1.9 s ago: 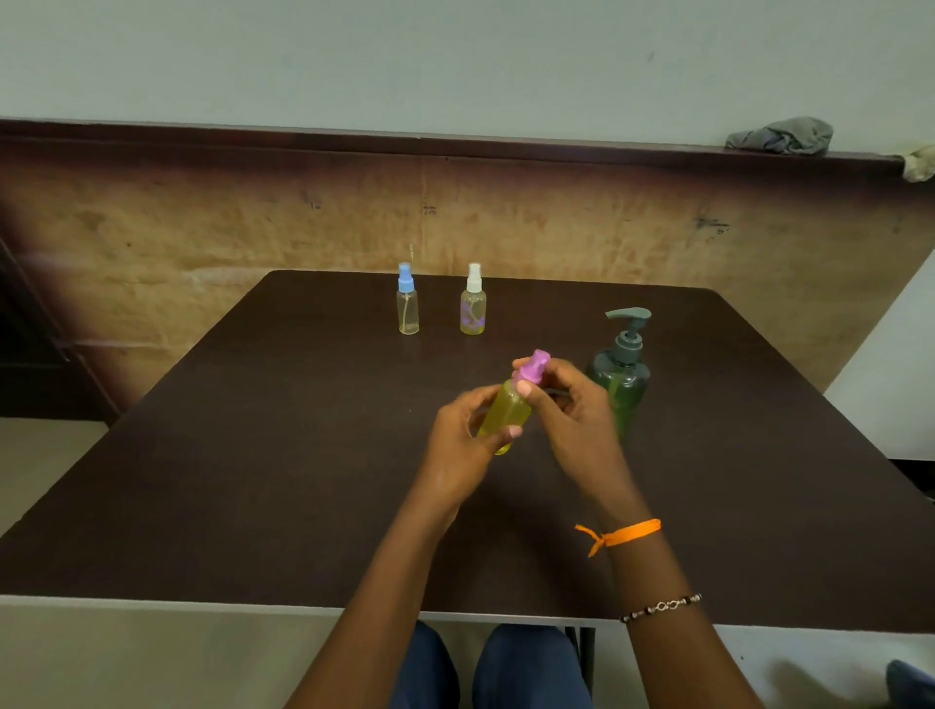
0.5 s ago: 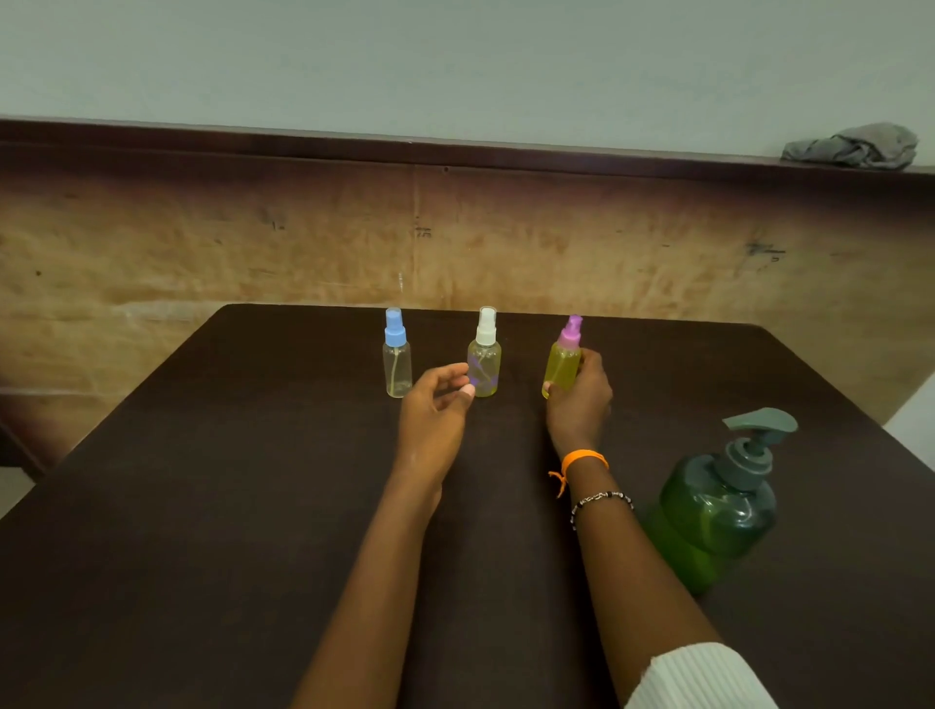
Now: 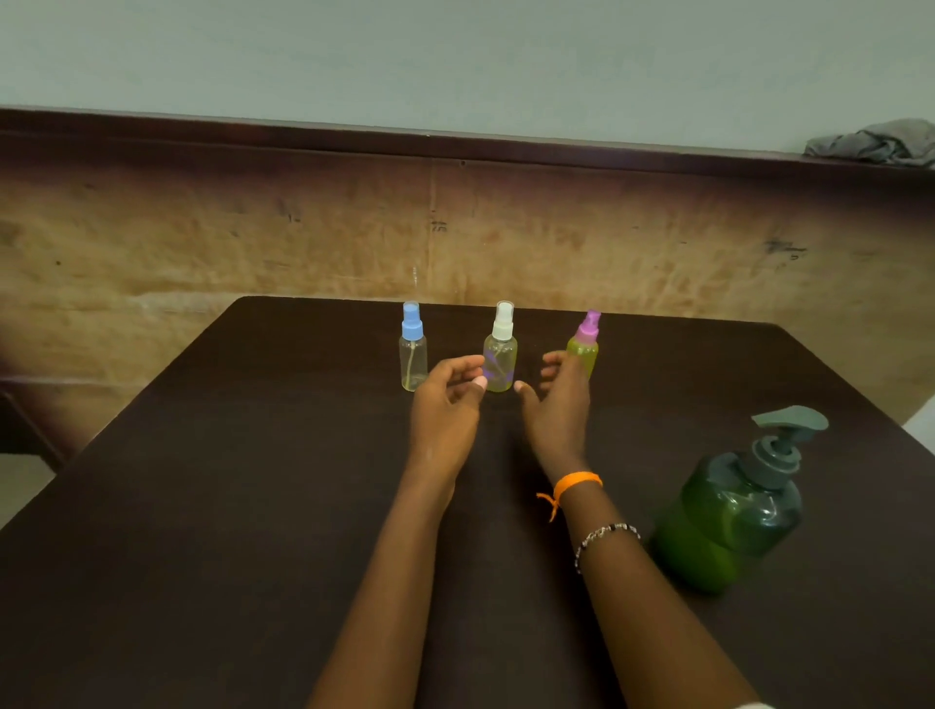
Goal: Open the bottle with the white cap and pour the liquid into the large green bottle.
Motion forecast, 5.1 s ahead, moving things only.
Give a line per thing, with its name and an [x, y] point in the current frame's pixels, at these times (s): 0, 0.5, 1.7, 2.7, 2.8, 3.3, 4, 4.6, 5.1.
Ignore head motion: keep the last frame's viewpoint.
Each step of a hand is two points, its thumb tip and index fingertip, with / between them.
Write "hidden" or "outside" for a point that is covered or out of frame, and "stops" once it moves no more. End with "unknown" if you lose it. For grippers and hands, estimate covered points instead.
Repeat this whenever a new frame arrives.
clear bottle with purple print: [500, 364] [490, 393] [627, 694] [647, 683] [651, 681] [653, 685] outside [684, 676] [689, 669]
white spray cap with tube: [504, 320] [494, 350] outside outside outside outside hidden outside outside
left hand: [479, 377]/[484, 354] [477, 388]/[469, 353] [689, 676]/[655, 588] outside/[651, 627] outside/[657, 608] outside/[665, 573] [675, 689]/[670, 611] [690, 635]/[706, 588] [695, 633]/[710, 589]
right hand: [517, 385]/[544, 356] [479, 398]/[494, 364] [617, 581]/[662, 589] [659, 579]/[736, 650] [675, 610]/[724, 640] [686, 611]/[706, 628] [879, 598]/[872, 564] [858, 607]/[888, 595] [760, 596]/[803, 578]

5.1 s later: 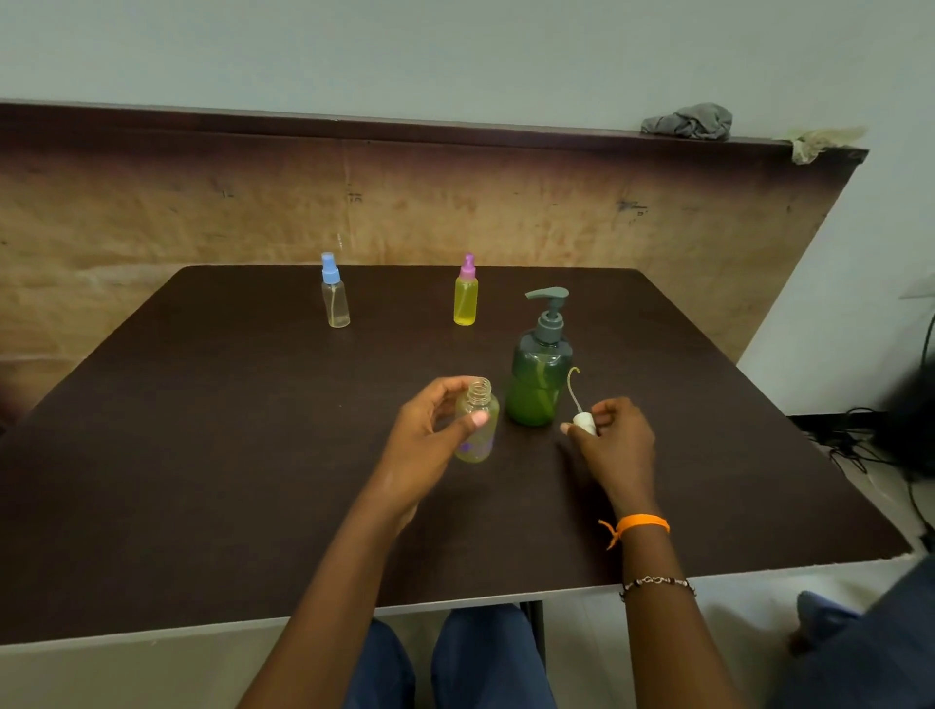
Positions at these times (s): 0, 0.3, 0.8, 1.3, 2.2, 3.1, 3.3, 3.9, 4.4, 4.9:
clear bottle with purple print: [475, 424] [481, 423] [469, 414] [461, 394] [475, 365] [462, 350] [464, 354] stops
large green pump bottle: [539, 371] [539, 371] [535, 375] [516, 423] [507, 417] stops
left hand: [485, 412]/[486, 381] [491, 410]/[493, 379] [470, 382]/[476, 364] [463, 364]/[473, 346] [494, 346]/[480, 333] [466, 368]/[447, 321] [469, 371]/[449, 321] [467, 383]/[451, 333] [466, 382]/[454, 332] [457, 385]/[451, 330]
right hand: [563, 423]/[591, 411] [600, 398]/[606, 378] [509, 389]/[545, 330] [485, 443]/[521, 368] [509, 319]/[486, 340] [502, 305]/[483, 335] [506, 307]/[488, 337] [500, 306]/[483, 337] stops

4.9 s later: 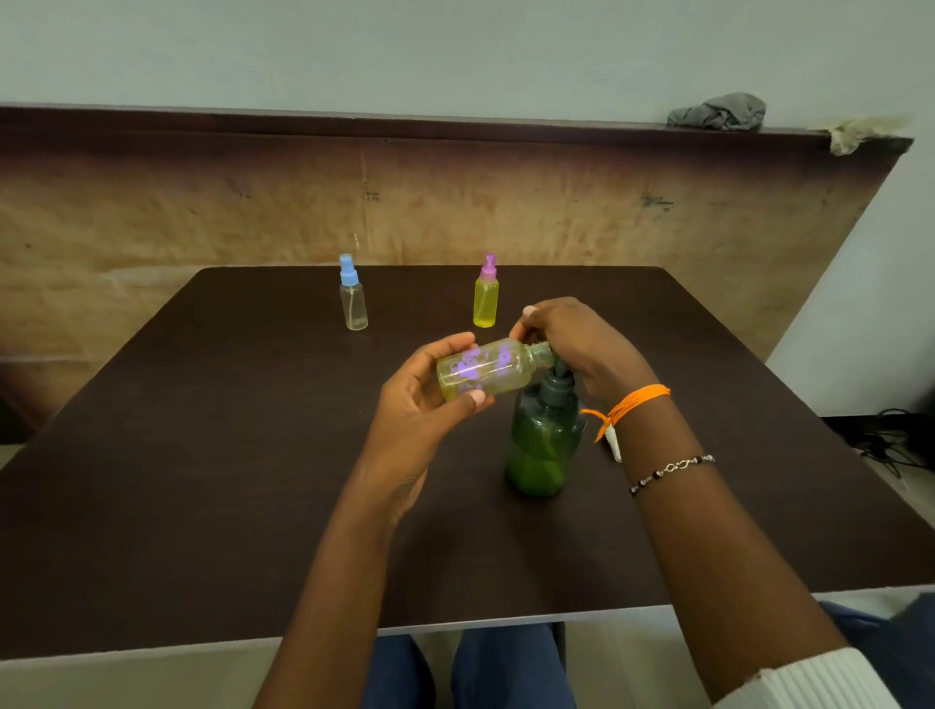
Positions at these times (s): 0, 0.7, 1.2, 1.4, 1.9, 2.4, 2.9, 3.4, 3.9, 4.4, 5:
right hand: [524, 310]/[509, 344] [579, 299]/[533, 349] [560, 339]/[519, 375] [573, 323]/[516, 383] [577, 322]/[519, 389] [571, 327]/[523, 396] [569, 322]/[522, 390] [560, 328]/[513, 379] [571, 328]/[527, 391] stops

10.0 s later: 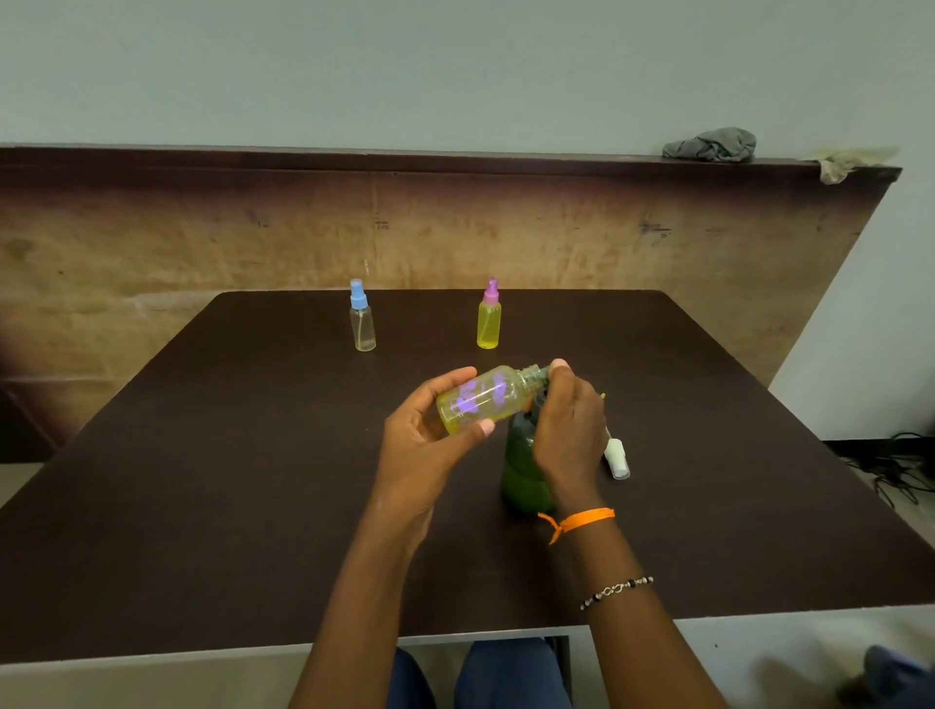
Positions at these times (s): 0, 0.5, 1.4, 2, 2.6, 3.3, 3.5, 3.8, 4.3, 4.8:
right hand: [563, 359]/[539, 408] [566, 357]/[542, 409] [563, 350]/[538, 414] [564, 349]/[536, 413] [567, 321]/[515, 379] [534, 330]/[504, 364] [531, 332]/[507, 365] [535, 336]/[523, 364] [542, 333]/[530, 358] [537, 341]/[530, 361]

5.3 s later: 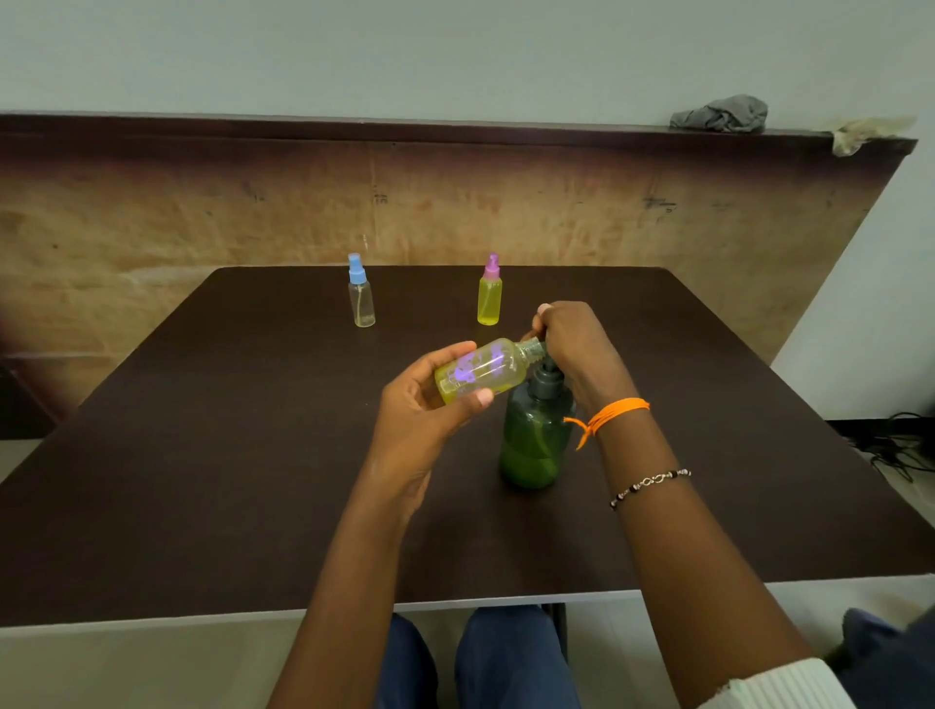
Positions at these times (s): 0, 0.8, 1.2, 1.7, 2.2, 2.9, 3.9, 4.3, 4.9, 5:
right hand: [540, 317]/[530, 335] [526, 301]/[514, 335] [530, 300]/[516, 333] [533, 307]/[520, 335] [536, 325]/[521, 338] [531, 315]/[517, 336] [539, 297]/[522, 326] [541, 306]/[527, 329] [538, 303]/[525, 333] [534, 301]/[521, 331]

